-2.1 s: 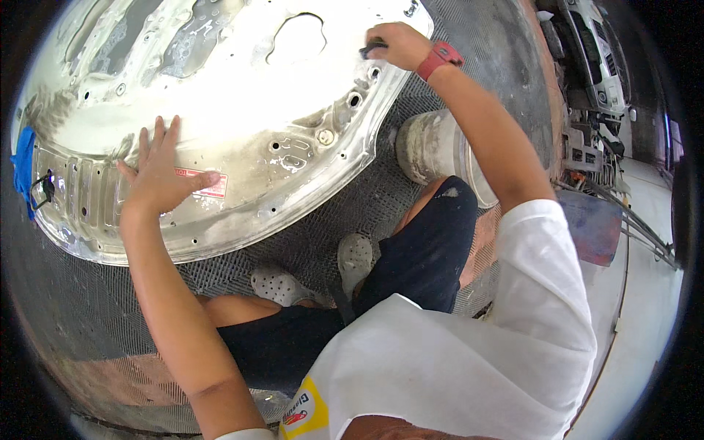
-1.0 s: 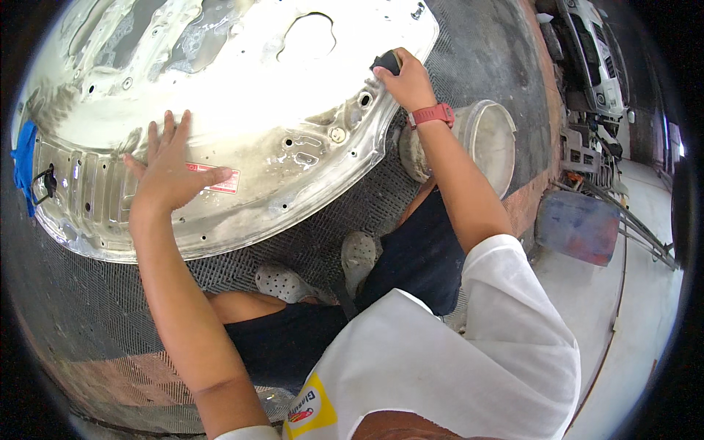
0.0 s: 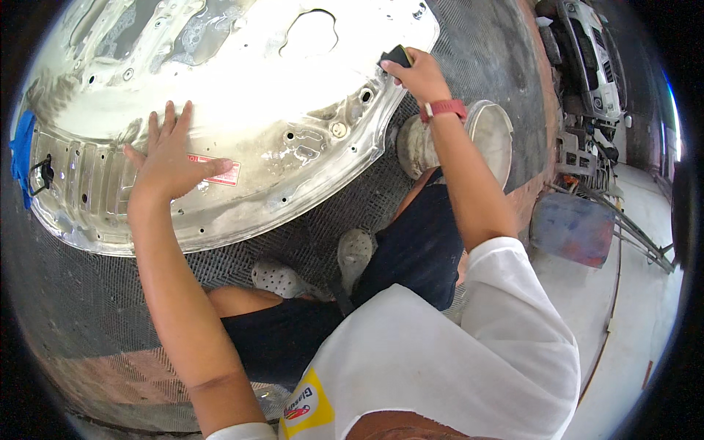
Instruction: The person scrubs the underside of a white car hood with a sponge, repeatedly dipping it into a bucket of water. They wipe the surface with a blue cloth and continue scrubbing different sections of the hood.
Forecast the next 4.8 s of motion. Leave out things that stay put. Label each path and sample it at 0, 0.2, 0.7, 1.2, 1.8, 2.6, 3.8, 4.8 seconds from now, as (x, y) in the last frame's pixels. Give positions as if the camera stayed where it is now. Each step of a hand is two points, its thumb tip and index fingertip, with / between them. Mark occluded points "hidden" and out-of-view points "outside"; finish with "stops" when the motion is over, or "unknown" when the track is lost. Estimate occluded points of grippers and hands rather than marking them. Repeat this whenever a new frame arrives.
black and yellow sanding sponge: (396, 58) (389, 79) (388, 72) (394, 68) (387, 88) (366, 76) (350, 122) (345, 127)
right hand: (382, 71)/(392, 71) (374, 80)/(385, 81) (374, 83)/(384, 79) (379, 78)/(389, 78) (373, 89)/(383, 92) (356, 88)/(366, 80) (363, 147)/(354, 112) (368, 145)/(356, 113)

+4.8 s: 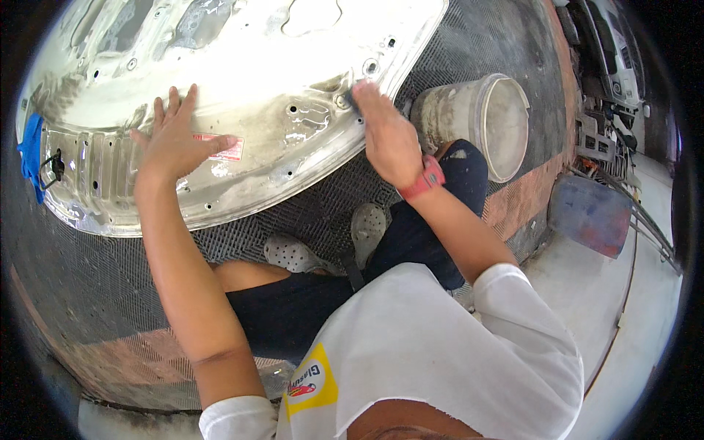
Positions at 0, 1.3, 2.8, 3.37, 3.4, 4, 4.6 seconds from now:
black and yellow sanding sponge: (352, 99) (261, 198) hidden (309, 184) (310, 184) hidden hidden
left hand: (234, 149)/(191, 90) (203, 115)/(173, 84) (158, 109)/(141, 99) (87, 132)/(86, 124) (86, 132)/(86, 124) (82, 139)/(79, 132) (74, 129)/(77, 121)
right hand: (376, 117)/(363, 84) (297, 217)/(260, 214) (177, 252)/(151, 240) (324, 206)/(284, 205) (335, 196)/(294, 196) (269, 192)/(227, 198) (211, 191)/(171, 186)

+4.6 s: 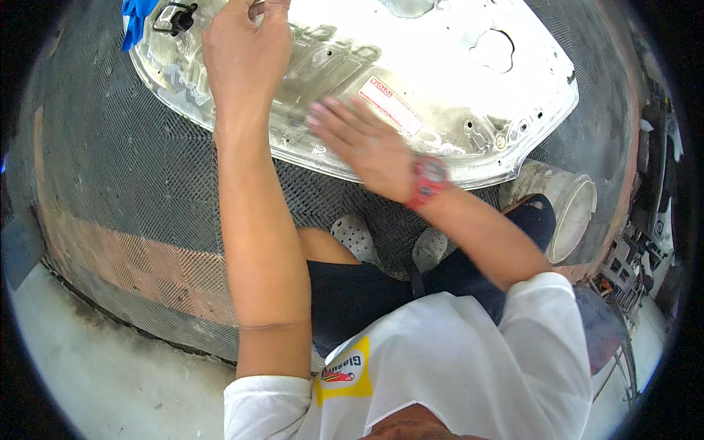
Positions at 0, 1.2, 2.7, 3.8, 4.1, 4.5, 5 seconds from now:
black and yellow sanding sponge: hidden hidden hidden (547, 201) (543, 195) (531, 179) (497, 138)
left hand: outside (349, 2)/outside outside (459, 210)/(476, 166) (409, 221)/(412, 176) (432, 174)/(418, 129) (455, 121)/(443, 78)
right hand: (354, 146)/(319, 118) (401, 155)/(373, 129) (317, 178)/(293, 149) (550, 195)/(546, 190) (520, 181)/(520, 182) (526, 193)/(522, 195) (514, 137)/(510, 124)

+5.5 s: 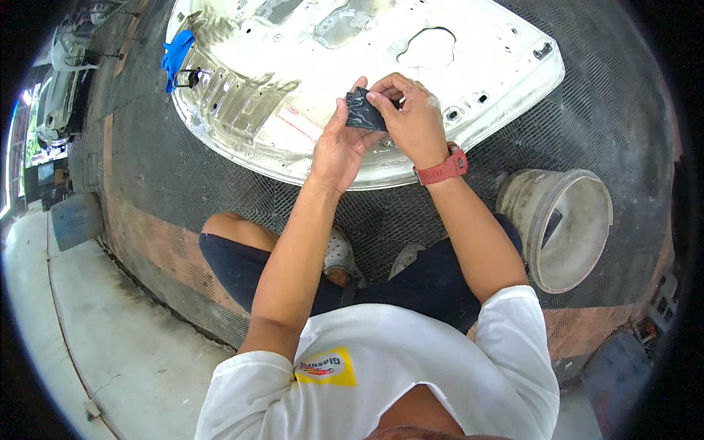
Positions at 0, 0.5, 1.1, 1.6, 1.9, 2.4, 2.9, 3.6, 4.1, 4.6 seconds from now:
black and yellow sanding sponge: (365, 110) (384, 98) (377, 140) (308, 107) (302, 110) (284, 102) (366, 131) (361, 157) (268, 151) (263, 150)
left hand: (338, 94)/(368, 83) (392, 98)/(378, 93) (394, 164)/(394, 130) (330, 130)/(326, 103) (318, 127)/(313, 105) (324, 117)/(316, 96) (385, 158)/(381, 126) (376, 182)/(376, 149) (295, 155)/(276, 135) (295, 140)/(266, 132)
right hand: (374, 98)/(381, 93) (407, 78)/(412, 80) (446, 69)/(463, 59) (433, 87)/(449, 75) (435, 87)/(451, 74) (432, 89)/(447, 76) (430, 87)/(446, 75) (431, 88)/(447, 76) stops

